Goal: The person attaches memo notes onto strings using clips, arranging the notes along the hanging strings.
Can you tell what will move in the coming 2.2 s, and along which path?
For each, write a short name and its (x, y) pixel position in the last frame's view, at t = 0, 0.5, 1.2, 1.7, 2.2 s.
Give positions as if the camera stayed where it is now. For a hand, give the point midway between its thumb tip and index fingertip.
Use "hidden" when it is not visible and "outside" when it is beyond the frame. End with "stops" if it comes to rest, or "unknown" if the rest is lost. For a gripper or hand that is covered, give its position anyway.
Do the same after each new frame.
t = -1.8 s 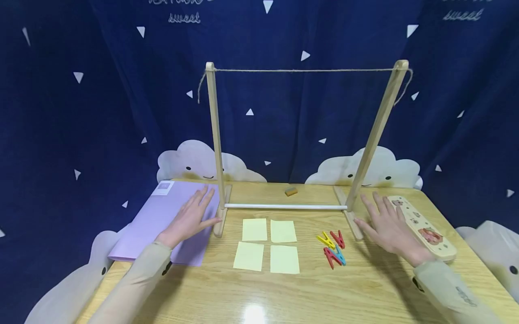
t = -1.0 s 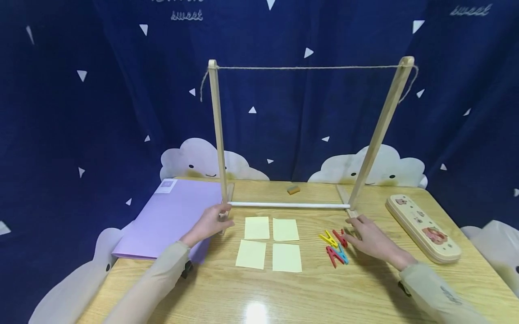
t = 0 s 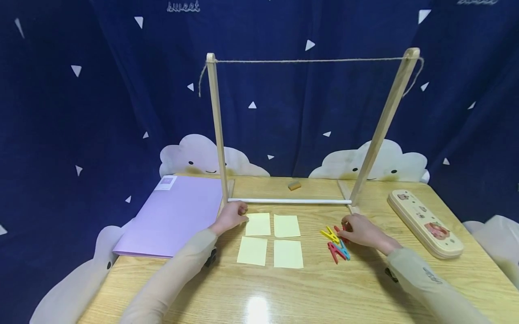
yellow memo note: (258, 224) (258, 224) (257, 224) (254, 221) (252, 211)
red clothespin: (341, 233) (340, 231) (343, 231) (347, 229) (343, 222)
left hand: (249, 213) (250, 217) (249, 215) (246, 210) (245, 199)

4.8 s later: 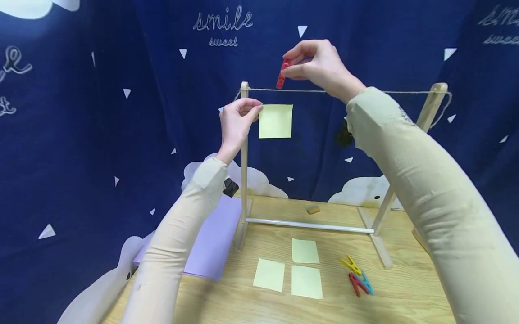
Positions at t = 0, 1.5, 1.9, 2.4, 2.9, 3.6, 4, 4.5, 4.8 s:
red clothespin: (283, 74) (275, 86) (276, 87) (275, 89) (275, 88) (274, 90) stops
right hand: (286, 67) (277, 78) (279, 79) (278, 80) (278, 80) (276, 82) stops

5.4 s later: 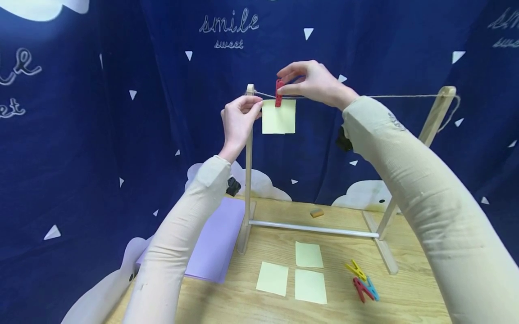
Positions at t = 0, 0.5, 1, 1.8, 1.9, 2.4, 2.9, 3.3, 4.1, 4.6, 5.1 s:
left hand: (265, 101) (263, 103) (262, 110) (270, 173) (273, 183) (286, 215) (299, 234) (302, 240) (302, 245) (301, 242) (301, 237)
right hand: (281, 85) (290, 82) (311, 99) (359, 203) (361, 214) (369, 252) (371, 263) (368, 263) (363, 263) (356, 264) (355, 269)

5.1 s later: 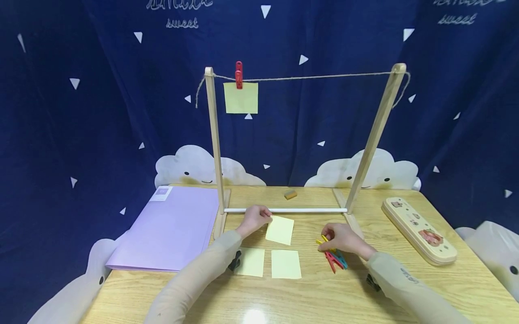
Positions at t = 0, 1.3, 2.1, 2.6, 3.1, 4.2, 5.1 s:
yellow memo note: (280, 229) (282, 212) (289, 172) (294, 150) (293, 130) (289, 110) (287, 107)
yellow clothespin: (326, 242) (330, 234) (331, 182) (331, 145) (328, 107) (301, 67) (287, 65)
left hand: (274, 219) (276, 200) (280, 160) (284, 137) (280, 117) (276, 96) (275, 93)
right hand: (323, 243) (329, 230) (332, 180) (333, 140) (332, 102) (303, 56) (290, 54)

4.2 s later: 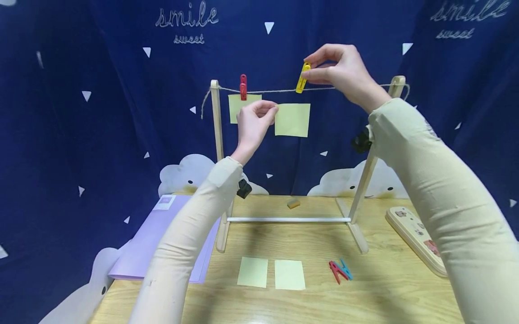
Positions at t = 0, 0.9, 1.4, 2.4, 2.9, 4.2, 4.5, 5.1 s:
yellow memo note: (292, 120) (291, 117) (287, 116) (286, 114) stops
yellow clothespin: (303, 78) (291, 77) (287, 80) (286, 85) (286, 88) (285, 89) stops
left hand: (280, 107) (278, 104) (274, 104) stops
right hand: (306, 69) (293, 66) (289, 71) (289, 76) (288, 77) stops

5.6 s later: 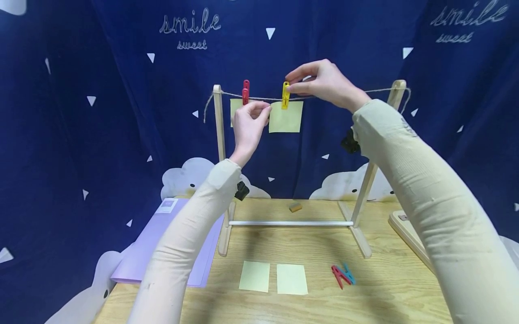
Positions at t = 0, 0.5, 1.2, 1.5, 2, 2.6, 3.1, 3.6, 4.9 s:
yellow memo note: (255, 276) (255, 276) (255, 276) (255, 276) (255, 276) (255, 276) (255, 273) (256, 272) (254, 265)
left hand: (273, 107) (270, 111) (267, 158) (265, 181) (254, 225) (249, 257) (248, 263) (248, 263) (245, 254)
right hand: (289, 85) (299, 88) (329, 158) (335, 189) (346, 233) (351, 256) (348, 261) (345, 263) (344, 267)

